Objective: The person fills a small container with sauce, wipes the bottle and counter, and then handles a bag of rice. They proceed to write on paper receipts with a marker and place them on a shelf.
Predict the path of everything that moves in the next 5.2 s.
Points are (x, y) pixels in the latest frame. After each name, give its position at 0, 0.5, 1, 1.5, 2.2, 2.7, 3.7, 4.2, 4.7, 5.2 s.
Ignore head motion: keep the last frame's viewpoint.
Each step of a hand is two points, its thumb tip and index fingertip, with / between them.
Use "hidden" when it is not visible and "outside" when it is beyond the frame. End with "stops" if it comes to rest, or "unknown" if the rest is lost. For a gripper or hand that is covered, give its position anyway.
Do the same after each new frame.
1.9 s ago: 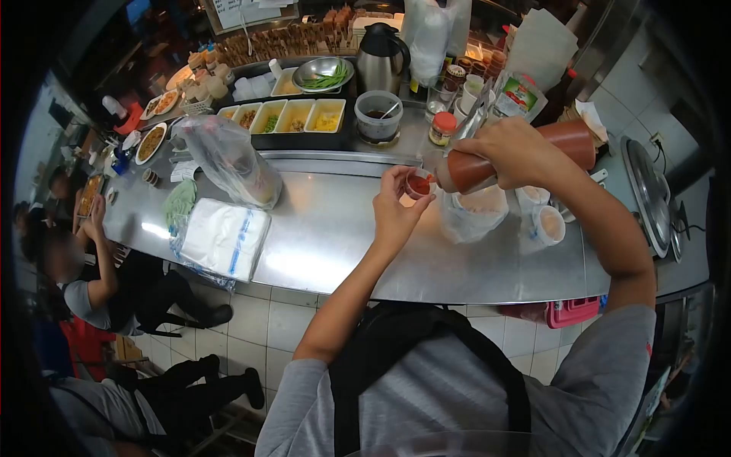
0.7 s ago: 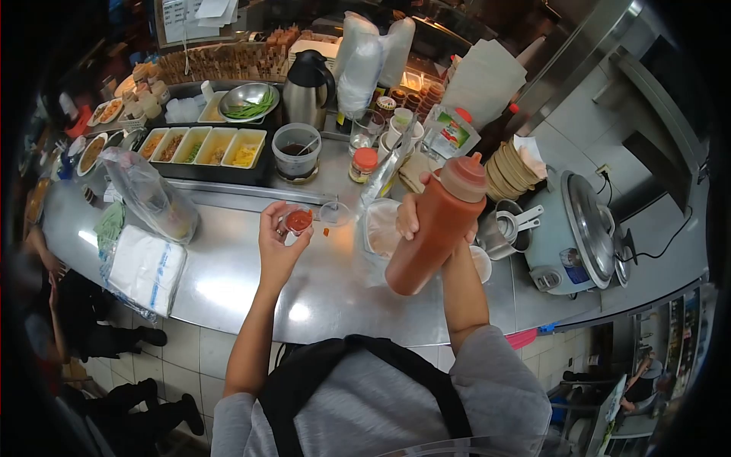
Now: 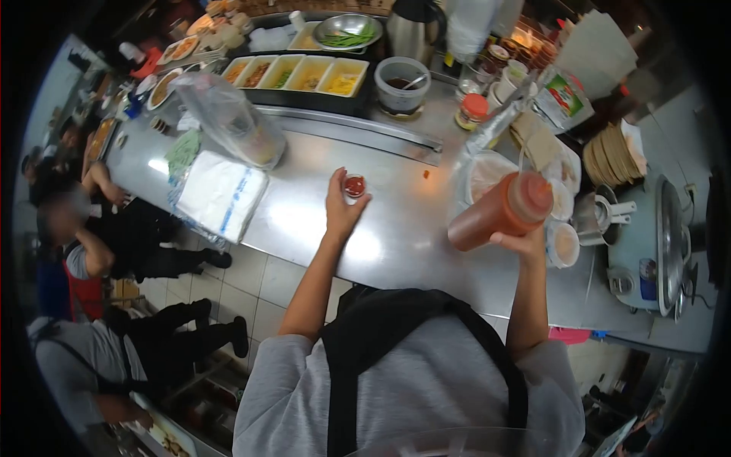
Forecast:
red sauce squeeze bottle: (500, 213) (434, 216) (429, 219) (429, 225) (446, 237) (454, 233) (627, 119) (560, 35) (538, 54) (538, 54)
green wiping cloth: (183, 152) (183, 152) (183, 152) (185, 148) (382, 262) (438, 236) (364, 244) (350, 243) stops
left hand: (368, 196)/(344, 170) (356, 202)/(327, 183) (193, 181)/(193, 178) (172, 151)/(177, 152) (372, 230)/(379, 223) (452, 214)/(457, 207) (334, 250)/(337, 238) (326, 234)/(320, 233) (324, 231)/(315, 222) (356, 236)/(339, 226)
right hand: (491, 239)/(507, 183) (422, 238)/(450, 190) (413, 229)/(456, 202) (413, 230)/(462, 216) (422, 252)/(461, 213) (425, 252)/(467, 211) (627, 113)/(654, 100) (546, 26)/(572, 22) (566, 43)/(591, 41) (633, 120)/(631, 122)

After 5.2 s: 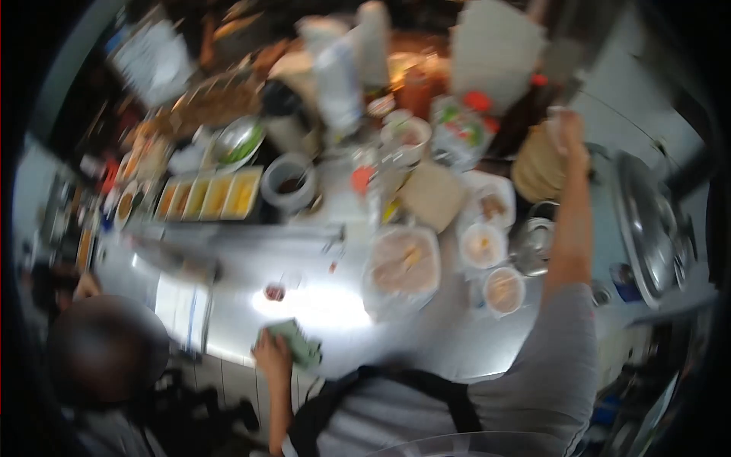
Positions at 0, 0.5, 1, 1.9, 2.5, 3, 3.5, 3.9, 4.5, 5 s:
white paper napkin: (559, 128) (357, 341) (325, 330) (326, 275) (327, 281) (328, 294) (345, 284) (331, 302) (327, 271) (333, 291)
left hand: (279, 337)/(266, 330) (324, 357)/(285, 313) (314, 322)/(311, 308) (324, 288)/(322, 270) (318, 308)/(316, 294) (317, 318)/(315, 304) (335, 309)/(332, 287) (325, 312)/(311, 285) (292, 339)/(290, 326) (294, 349)/(294, 336)
right hand: (557, 111)/(557, 113) (345, 311)/(347, 311) (338, 322)/(339, 309) (335, 279)/(332, 257) (329, 281)/(326, 264) (332, 277)/(333, 275) (360, 274)/(351, 266) (336, 302)/(329, 287) (334, 279)/(325, 273) (338, 289)/(328, 286)

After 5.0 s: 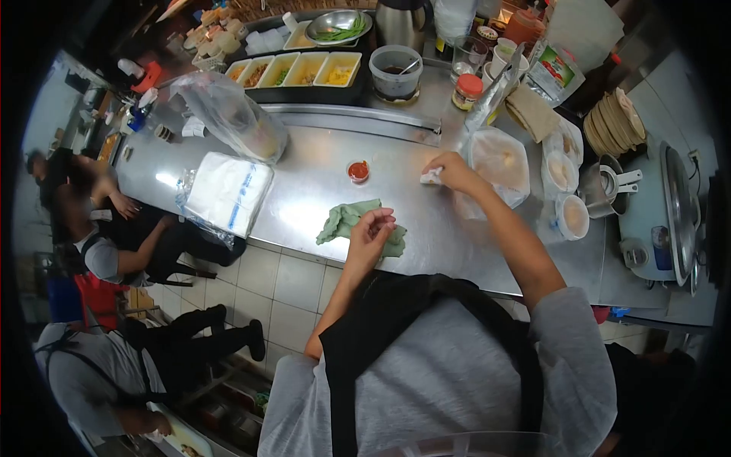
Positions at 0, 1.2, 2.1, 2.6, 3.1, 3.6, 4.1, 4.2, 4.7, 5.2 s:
white paper napkin: (432, 176) (423, 196) (508, 395) (515, 446) hidden hidden hidden hidden hidden hidden
left hand: (391, 225)/(391, 212) (417, 239)/(408, 211) (495, 324)/(499, 320) (548, 410)/(551, 409) (552, 327)/(553, 324) (443, 397)/(442, 389) (411, 428)/(407, 427) (404, 422)/(402, 420) (327, 409)/(324, 406) (246, 342)/(245, 338)
right hand: (437, 175)/(426, 170) (424, 199)/(420, 198) (503, 396)/(511, 389) (512, 447)/(515, 445) (585, 438)/(585, 440) (550, 371)/(546, 372) unknown

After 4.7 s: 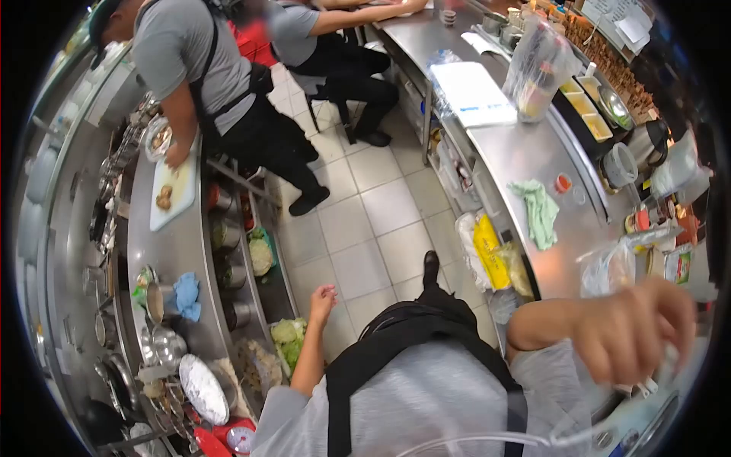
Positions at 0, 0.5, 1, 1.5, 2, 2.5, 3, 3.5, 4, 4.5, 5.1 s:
white paper receipt: hidden hidden hidden hidden hidden hidden hidden hidden (468, 38) (461, 29) (493, 44)
white paper receipt: hidden hidden (467, 43) (467, 43) (467, 43) (467, 43) (467, 43) (465, 44) (454, 32) (454, 30) (454, 42)
left hand: (334, 292)/(334, 288) (382, 172)/(382, 170) (343, 21)/(382, 9) outside outside outside outside (463, 44)/(466, 39) (456, 28)/(465, 27) (452, 28)/(461, 28) (447, 40)/(451, 40)
right hand: (671, 372)/(656, 365) outside/(532, 9) outside outside outside outside outside (479, 42)/(478, 49) (484, 26)/(483, 31) (466, 30)/(472, 27) (494, 48)/(497, 44)

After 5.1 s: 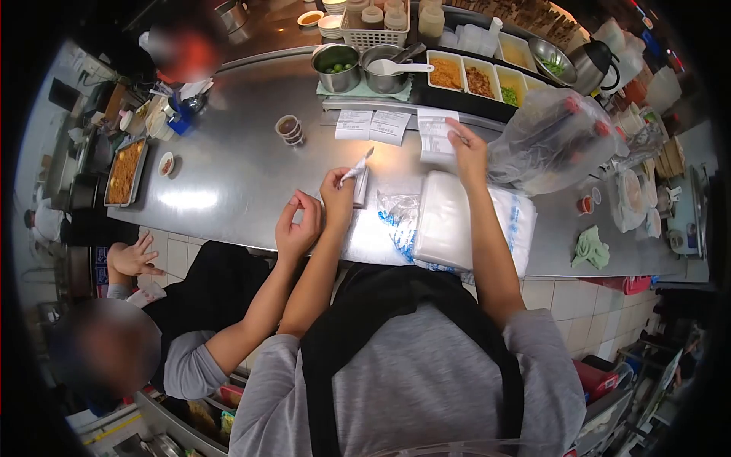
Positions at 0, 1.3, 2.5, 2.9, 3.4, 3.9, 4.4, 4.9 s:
white paper receipt: (358, 169) (370, 176) (487, 181) (561, 280) (614, 368) (617, 400) (606, 430) hidden
white paper receipt: hidden (373, 197) (408, 215) (529, 297) (595, 367) (613, 387) (608, 425) (612, 414)
left hand: (352, 179)/(353, 171) (366, 183)/(359, 167) (402, 208)/(413, 197) (550, 275)/(552, 271) (609, 359)/(610, 355) (621, 389)/(619, 389) (614, 423)/(613, 425) (617, 409)/(617, 408)
right hand: (444, 139)/(439, 126) (394, 194)/(399, 182) (490, 204)/(499, 178) (552, 309)/(565, 283) (614, 392)/(619, 372) (613, 418)/(615, 411) (602, 431)/(601, 433) unknown

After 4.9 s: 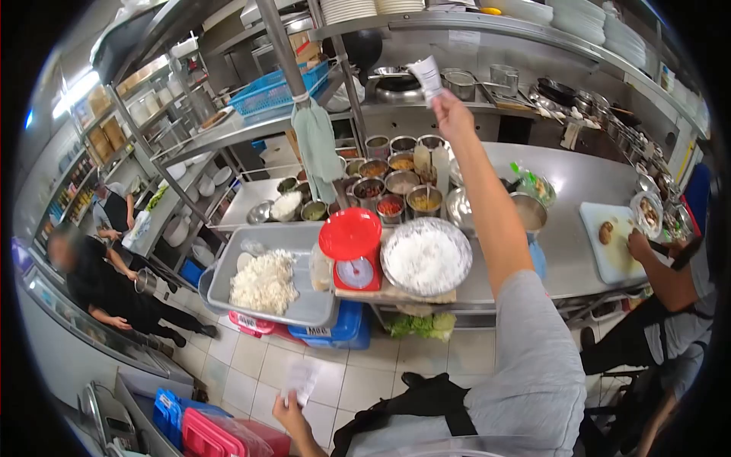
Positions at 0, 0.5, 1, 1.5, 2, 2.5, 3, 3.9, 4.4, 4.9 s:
white paper receipt: (299, 382) (292, 363) (296, 361) (265, 363) (237, 314) (238, 365) (220, 376) (190, 340) (179, 323) hidden
left hand: (293, 394)/(293, 393) (284, 376)/(286, 377) (291, 368)/(289, 363) (254, 362)/(253, 362) (238, 323)/(235, 321) (238, 363)/(238, 364) (220, 374)/(221, 375) (185, 368)/(188, 371) (175, 322)/(178, 323) (178, 320)/(180, 322)
right hand: (443, 97)/(439, 91) (407, 91)/(402, 91) (298, 350)/(287, 357) (266, 354)/(272, 358) (303, 327)/(297, 314) (284, 305)/(285, 301) (257, 282)/(266, 284) (256, 247)/(260, 247) (233, 241)/(244, 245) (246, 237)/(249, 234)

